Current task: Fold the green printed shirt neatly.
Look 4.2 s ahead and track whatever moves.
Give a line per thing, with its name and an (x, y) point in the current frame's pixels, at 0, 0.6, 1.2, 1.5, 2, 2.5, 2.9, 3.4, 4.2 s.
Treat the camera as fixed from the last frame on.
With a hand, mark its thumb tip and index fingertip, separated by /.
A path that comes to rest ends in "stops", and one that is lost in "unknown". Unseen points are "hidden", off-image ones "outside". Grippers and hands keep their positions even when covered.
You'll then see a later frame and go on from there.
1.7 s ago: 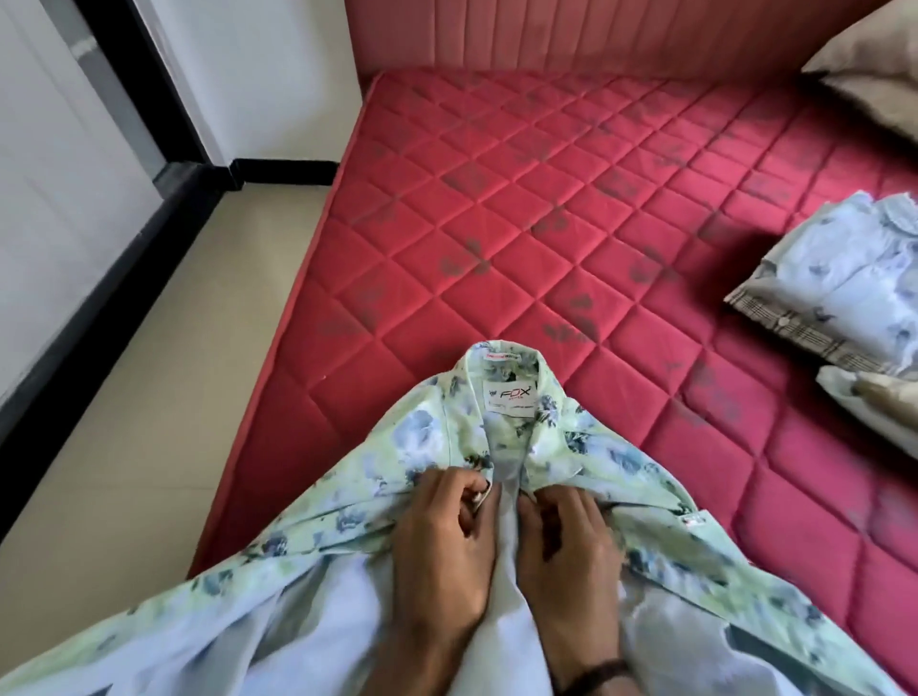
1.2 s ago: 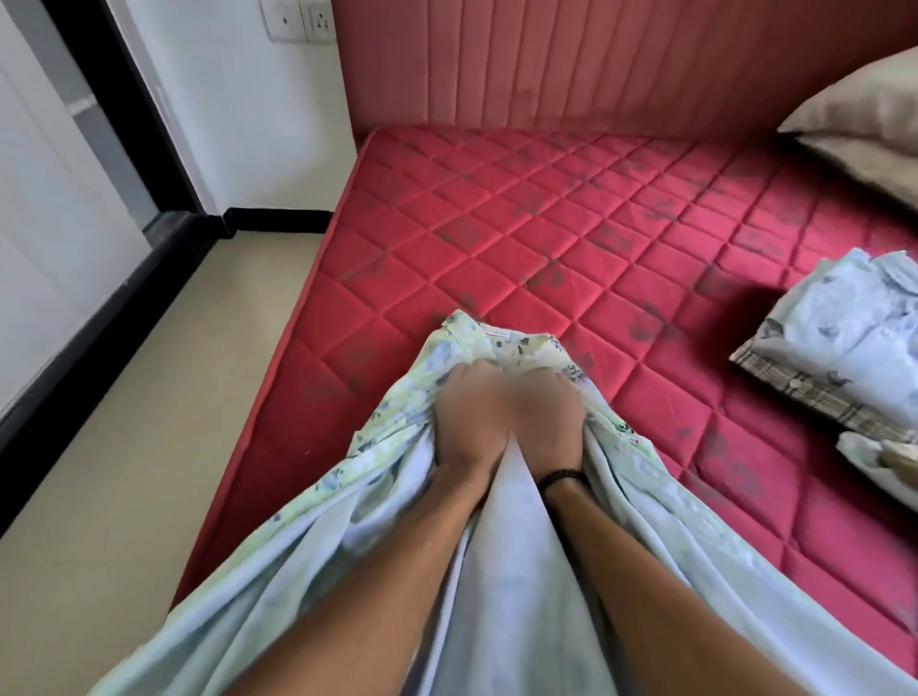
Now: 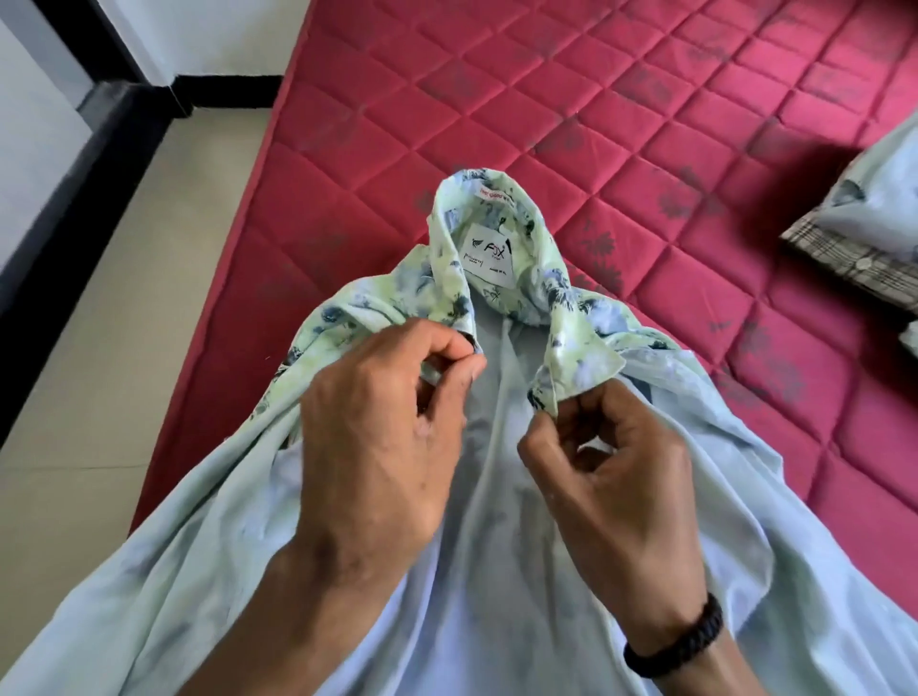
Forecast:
green floral printed shirt: (495, 524) (498, 539) (500, 550) (497, 552) (490, 546) (489, 546) (497, 545) (500, 547) (507, 553)
left hand: (478, 354)/(471, 358) (504, 403)/(501, 392) (504, 405)/(505, 390) (507, 406)/(503, 390) (498, 404)/(495, 387) (498, 405)/(498, 386) (506, 401)/(504, 382) (494, 387)/(495, 373) (519, 406)/(519, 389)
right hand: (534, 423)/(552, 440) (520, 412)/(521, 429) (526, 412)/(520, 419) (529, 410)/(521, 416) (533, 412)/(516, 411) (517, 424)/(513, 418) (526, 415)/(527, 424) stops

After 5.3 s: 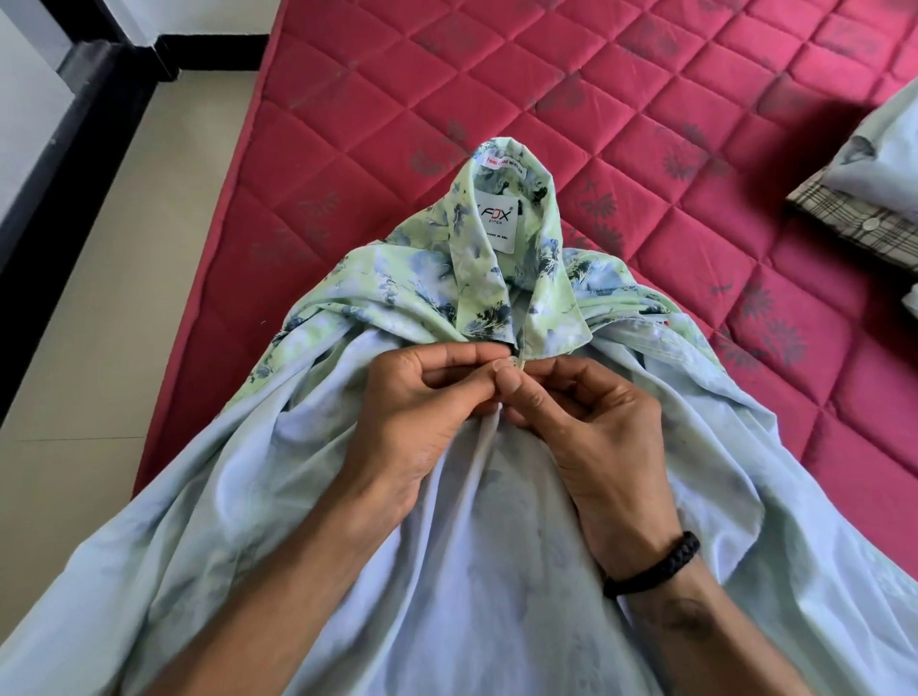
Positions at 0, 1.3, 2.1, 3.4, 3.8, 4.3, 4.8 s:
green floral printed shirt: (488, 509) (488, 507) (496, 507) (490, 511) (479, 514) (472, 522) (467, 519)
left hand: (501, 370)/(501, 351) (494, 360)/(494, 343) (494, 362)/(490, 350) (514, 367)/(505, 363) (479, 365)/(483, 358) (484, 381)/(475, 373) (492, 351)/(486, 355)
right hand: (515, 382)/(519, 377) (525, 383)/(512, 373) (523, 394)/(509, 370) (515, 382)/(525, 371) (496, 386)/(498, 368) (495, 388)/(501, 384) (505, 386)/(512, 378)

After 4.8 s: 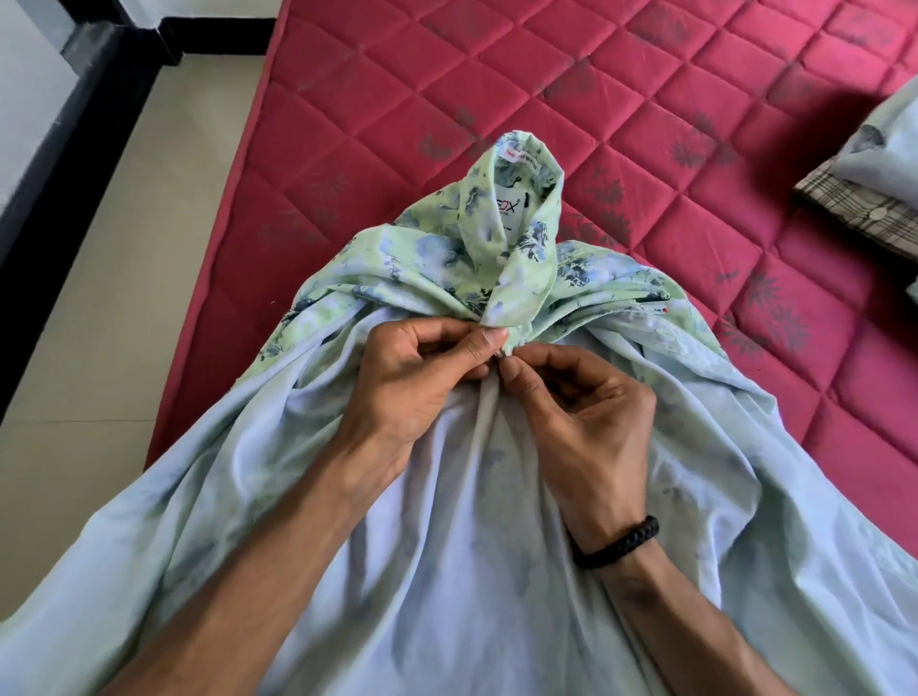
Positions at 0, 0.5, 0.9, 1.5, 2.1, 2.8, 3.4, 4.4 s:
green floral printed shirt: (473, 495) (476, 495) (480, 494) (482, 492) (496, 453) hidden hidden hidden
left hand: (500, 332)/(494, 337) (499, 340)/(495, 345) (519, 337)/(516, 349) (519, 348)/(522, 354) (444, 289)/(419, 179) unknown
right hand: (512, 367)/(519, 359) (511, 369)/(518, 362) (516, 370)/(510, 348) (545, 339)/(516, 360) (583, 289)/(597, 234) unknown

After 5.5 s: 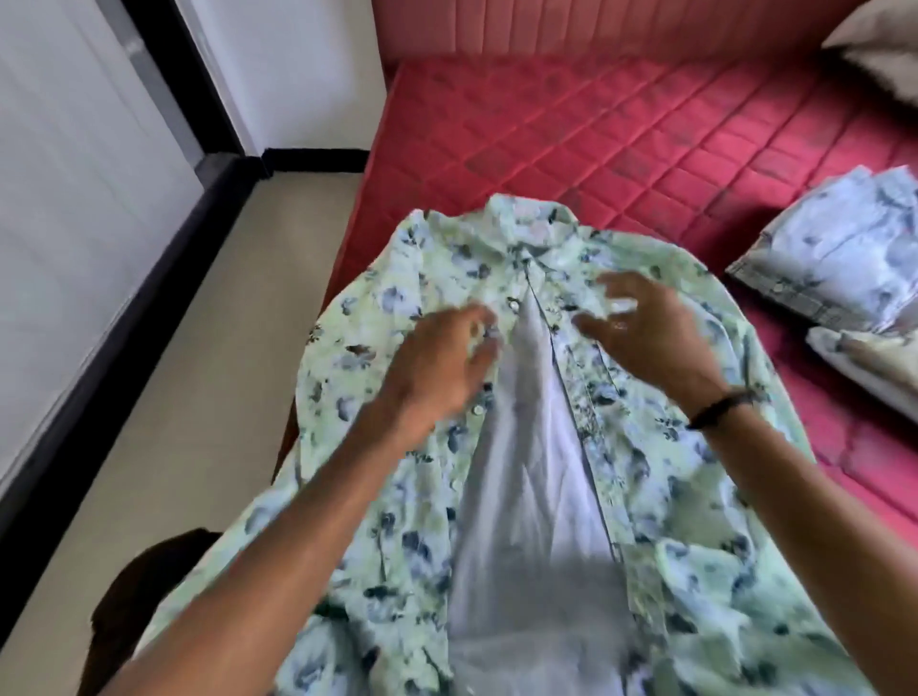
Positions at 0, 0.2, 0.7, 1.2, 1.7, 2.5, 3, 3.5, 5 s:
green floral printed shirt: (531, 452) (531, 452) (543, 477) (528, 452) (536, 455) (528, 449) stops
left hand: (501, 341)/(490, 321) outside/(511, 622) outside/(370, 657) outside/(300, 665) (386, 654)/(396, 636) outside outside (490, 690)/(487, 681) (515, 693)/(511, 677)
right hand: (576, 320)/(601, 282) (587, 682)/(595, 583) outside outside/(624, 656) outside outside (518, 642)/(531, 626) outside outside

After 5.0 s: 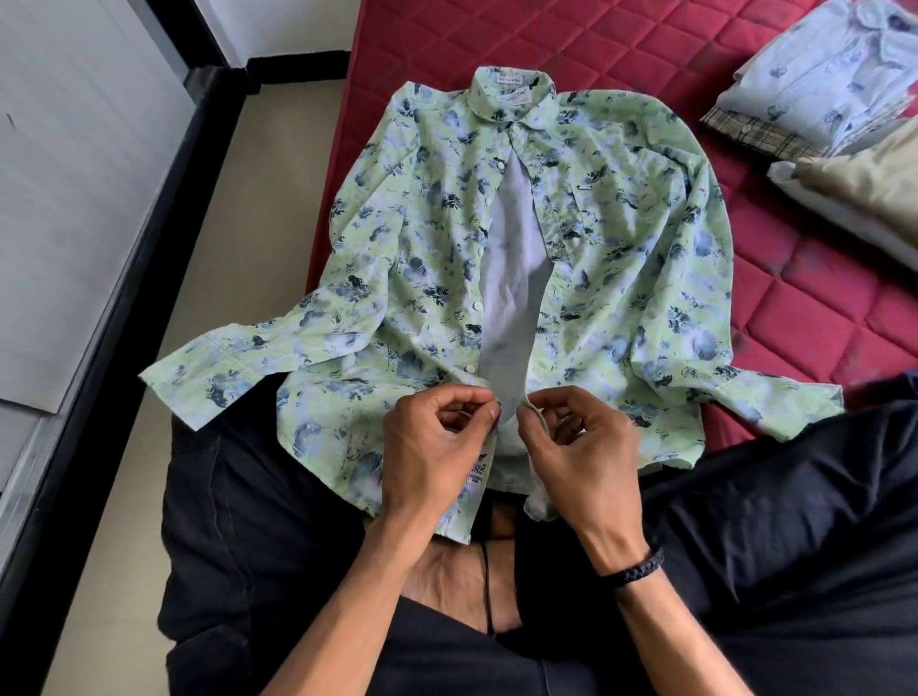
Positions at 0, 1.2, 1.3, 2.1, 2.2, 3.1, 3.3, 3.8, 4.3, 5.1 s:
left hand: (494, 405)/(491, 396) (501, 407)/(501, 398) (499, 406)/(499, 396) (491, 412)/(489, 404) (496, 410)/(490, 403) (505, 403)/(502, 402) (498, 401)/(498, 402) (506, 390)/(505, 394) (493, 409)/(490, 401) (498, 410)/(489, 400)
right hand: (525, 407)/(528, 409) (512, 408)/(520, 408) (512, 407)/(518, 405) (504, 417)/(495, 413) (508, 410)/(501, 408) (502, 421)/(509, 419) (500, 422)/(509, 419) (504, 411)/(516, 412) (502, 421)/(510, 410) (500, 421)/(509, 430)

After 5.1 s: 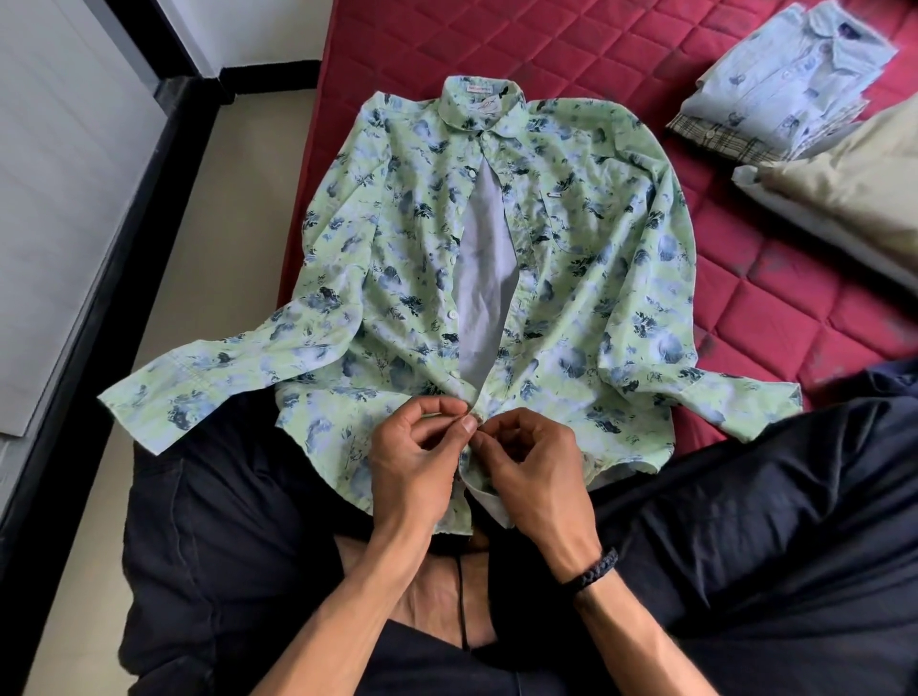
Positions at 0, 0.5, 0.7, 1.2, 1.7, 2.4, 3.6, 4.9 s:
left hand: (471, 421)/(461, 412) (462, 419)/(476, 399) (474, 431)/(486, 411) (476, 422)/(475, 408) (479, 423)/(478, 410) (479, 419)/(478, 407) (479, 417)/(476, 417) (461, 378)/(464, 358)
right hand: (474, 432)/(483, 440) (490, 410)/(491, 417) (472, 411)/(484, 429) (493, 418)/(498, 440) (492, 421)/(497, 435) (488, 422)/(491, 432) (473, 428)/(484, 440) (490, 370)/(508, 382)

